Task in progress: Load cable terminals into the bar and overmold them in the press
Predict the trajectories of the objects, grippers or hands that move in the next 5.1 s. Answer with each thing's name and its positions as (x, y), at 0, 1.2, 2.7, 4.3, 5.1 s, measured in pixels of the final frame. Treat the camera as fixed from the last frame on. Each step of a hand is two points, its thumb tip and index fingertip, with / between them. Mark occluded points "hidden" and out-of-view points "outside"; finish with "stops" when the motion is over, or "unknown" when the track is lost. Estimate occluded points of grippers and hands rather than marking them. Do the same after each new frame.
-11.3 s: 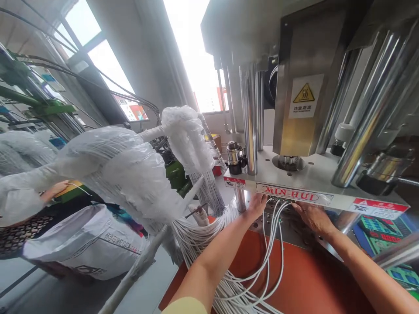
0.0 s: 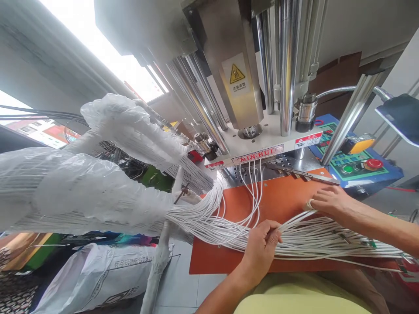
metal terminal bar: (303, 174) (303, 174) (295, 191) hidden (296, 195)
white cable with green terminal: (295, 219) (293, 239) (278, 249) (279, 234) (279, 234)
left hand: (280, 232)/(284, 239) (314, 204)/(306, 210) (300, 215)/(299, 218) (291, 194)/(289, 199) (293, 195)/(287, 197)
right hand: (312, 208)/(313, 210) (310, 202)/(294, 184) (304, 204)/(295, 195) unknown

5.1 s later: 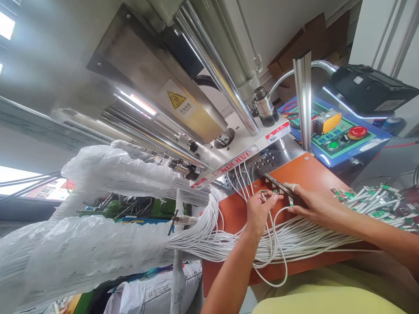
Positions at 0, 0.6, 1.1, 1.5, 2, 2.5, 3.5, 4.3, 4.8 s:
white cable with green terminal: hidden hidden hidden (260, 202) (265, 202) (267, 203) (270, 211) (264, 204) (263, 203)
left hand: (278, 196)/(275, 198) (281, 202)/(284, 201) (276, 196)/(277, 194) (264, 187)/(265, 186) (269, 191)/(269, 192) (273, 194)/(269, 193) (271, 197)/(280, 196) (262, 199)/(261, 193) (263, 192)/(262, 193)

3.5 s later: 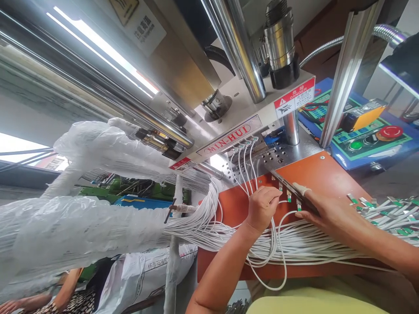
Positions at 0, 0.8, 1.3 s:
white cable with green terminal: (274, 209) (269, 203) (268, 202)
left hand: (277, 195)/(287, 196) (267, 198)/(266, 191) (269, 190)/(268, 190)

